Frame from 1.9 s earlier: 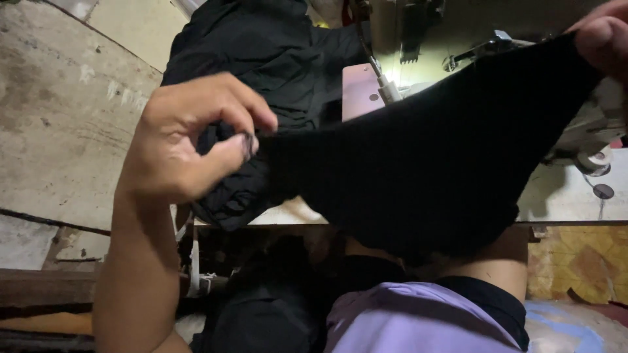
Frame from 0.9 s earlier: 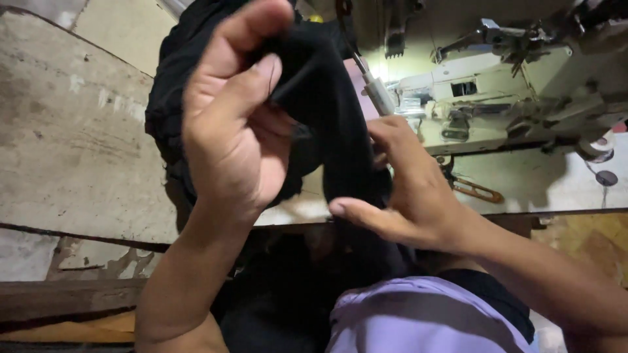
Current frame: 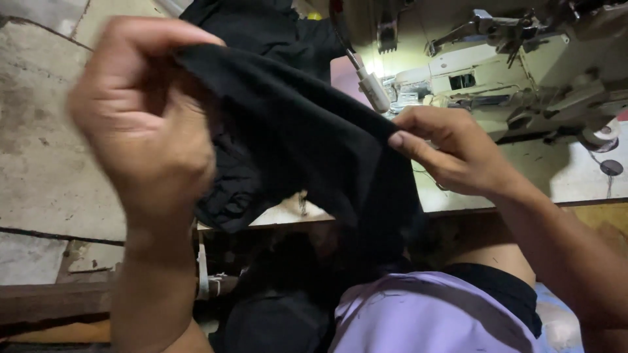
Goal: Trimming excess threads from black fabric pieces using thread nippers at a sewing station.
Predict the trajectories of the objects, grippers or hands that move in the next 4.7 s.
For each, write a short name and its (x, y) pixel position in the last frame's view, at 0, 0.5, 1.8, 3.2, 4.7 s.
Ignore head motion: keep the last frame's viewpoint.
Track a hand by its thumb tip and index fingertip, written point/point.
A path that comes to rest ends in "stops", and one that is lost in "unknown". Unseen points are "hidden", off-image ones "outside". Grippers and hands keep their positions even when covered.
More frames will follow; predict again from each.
black fabric garment: (329, 152) (364, 204) (343, 181) (377, 206) (383, 213)
left hand: (201, 50)/(207, 46) (346, 137)/(359, 129) (266, 88)/(262, 76) (382, 145)/(389, 130) (392, 176)/(392, 173)
right hand: (393, 141)/(386, 145) (374, 172)/(377, 178) (423, 148)/(442, 172) (397, 169)/(396, 172) (399, 167)/(394, 176)

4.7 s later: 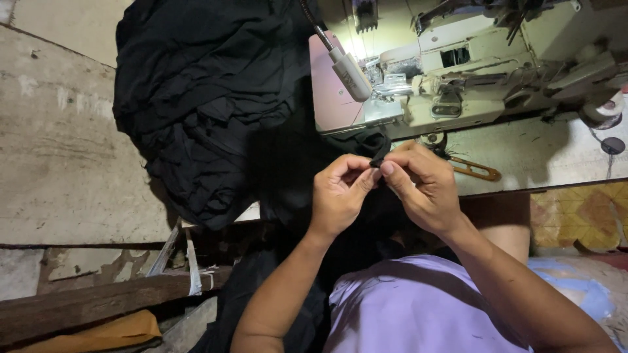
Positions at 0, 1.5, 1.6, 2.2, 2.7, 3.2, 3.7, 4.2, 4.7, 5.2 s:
black fabric garment: (368, 211) (366, 209) (366, 210) (372, 207) (386, 202) (378, 209) (374, 210) (338, 200) (338, 172) (351, 180)
left hand: (377, 169)/(377, 164) (385, 140)/(383, 136) (387, 140)/(387, 135) (378, 143)/(384, 139) (377, 157)/(378, 148) (386, 171)/(374, 150) (383, 173)/(380, 170) (330, 148)/(327, 151) (358, 105)/(357, 111) (359, 145)/(367, 135)
right hand: (383, 162)/(379, 172) (392, 130)/(383, 124) (384, 136)/(382, 122) (392, 151)/(391, 139) (386, 161)/(397, 164) (391, 157)/(397, 172) (383, 170)/(400, 173) (390, 162)/(395, 171) (401, 129)/(390, 142) (395, 161)/(395, 134)

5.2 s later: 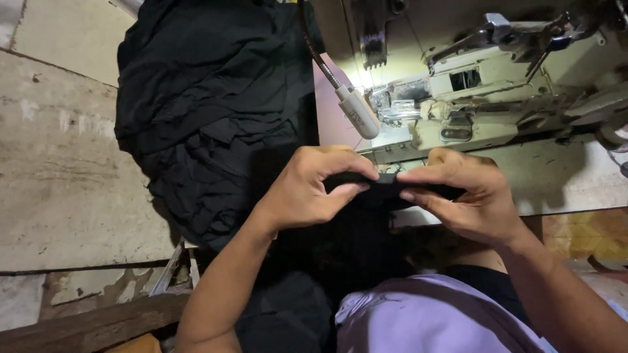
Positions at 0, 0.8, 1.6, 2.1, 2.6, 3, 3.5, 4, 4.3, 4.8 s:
black fabric garment: (358, 221) (347, 194) (346, 185) (342, 181) (339, 177) (340, 179) (342, 190) (316, 231) (286, 181) (340, 194)
left hand: (367, 184)/(376, 177) (348, 103)/(350, 107) (345, 93)/(344, 95) (353, 82)/(345, 95) (344, 85)/(344, 85) (359, 87)/(343, 65) (352, 89)/(354, 89) (295, 234)/(293, 220) (254, 155)/(234, 153) (392, 274)/(373, 269)
right hand: (404, 199)/(403, 173) (401, 164)/(398, 179) (387, 160)/(420, 181) (389, 164)/(412, 187) (381, 173)/(398, 192) (384, 174)/(389, 189) (399, 169)/(397, 181) (368, 205)/(359, 186) (258, 210)/(263, 205) (388, 171)/(387, 187)

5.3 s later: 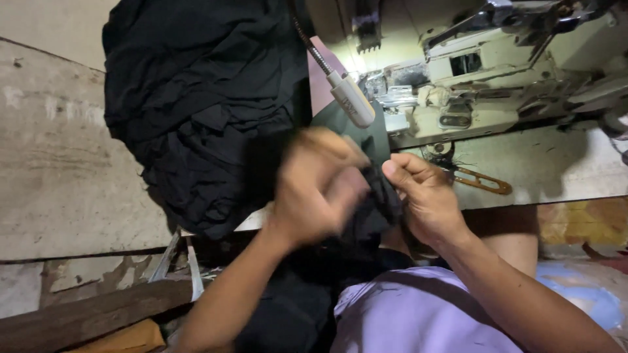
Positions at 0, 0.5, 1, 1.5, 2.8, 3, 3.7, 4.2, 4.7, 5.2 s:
black fabric garment: (358, 196) (297, 167) (316, 151) (304, 163) (308, 172) (313, 176) (290, 187) (297, 164) (299, 174) (307, 173)
left hand: (360, 175)/(363, 163) (237, 91)/(248, 74) (342, 171)/(343, 154) (348, 243)/(334, 247) (369, 156)/(377, 129) (355, 130)/(360, 111) (273, 159)/(277, 166) (326, 236)/(326, 231) (357, 244)/(352, 249) (374, 248)/(366, 260)
right hand: (387, 167)/(384, 170) (364, 158)/(358, 160) (389, 158)/(385, 156) (380, 157)/(384, 167) (391, 168)/(375, 165) (389, 150)/(376, 159) (359, 195)/(354, 178) (349, 201)/(364, 207) (407, 169)/(397, 169) (383, 180)/(381, 166)

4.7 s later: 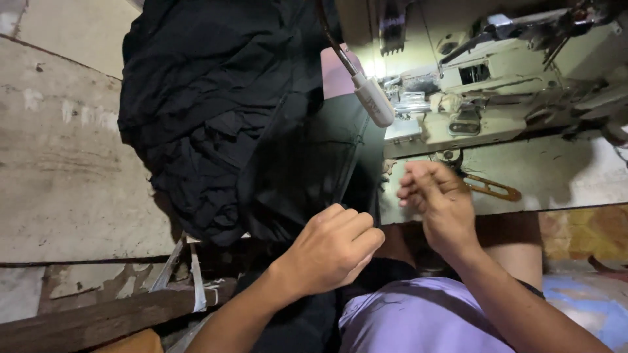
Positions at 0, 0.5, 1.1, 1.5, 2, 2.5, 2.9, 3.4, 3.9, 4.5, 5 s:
black fabric garment: (314, 172) (320, 173) (351, 183) (344, 179) (345, 172) (335, 174) (347, 180) (342, 185) (344, 184) (335, 177) (330, 166)
left hand: (371, 241)/(366, 245) (387, 245)/(380, 257) (315, 165)/(317, 184) (301, 152)/(303, 157) (359, 176)/(360, 172) (377, 177)/(375, 169) (380, 146)/(384, 147) (365, 148)/(379, 135) (363, 154)/(376, 146) (381, 143)/(394, 130) (357, 102)/(368, 87)
right hand: (418, 170)/(407, 170) (394, 181)/(391, 167) (416, 166)/(409, 167) (396, 176)/(390, 170) (409, 169)/(398, 169) (417, 167)/(408, 176) (417, 164)/(409, 166) (402, 178)/(393, 171) (401, 169)/(391, 164) (402, 189)/(388, 194) (397, 151)/(391, 164)

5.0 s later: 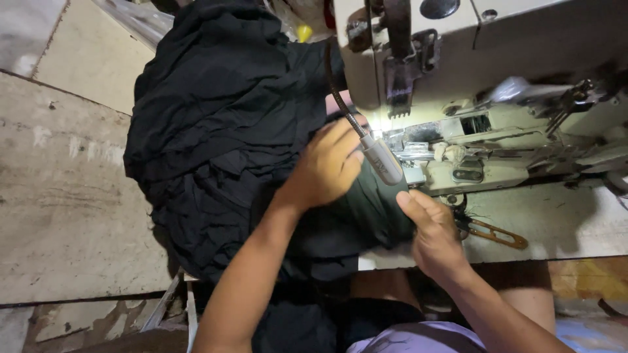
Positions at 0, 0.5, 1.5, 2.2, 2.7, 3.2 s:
left hand: (362, 150)/(372, 135) (328, 206)/(326, 200) (391, 301)/(386, 297) (405, 293)/(401, 289) (395, 284)/(387, 282) (300, 174)/(296, 175)
right hand: (400, 196)/(395, 209) (403, 195)/(387, 190) (418, 208)/(381, 215) (391, 211)/(381, 203) (407, 212)/(403, 208) (417, 210)/(409, 213)

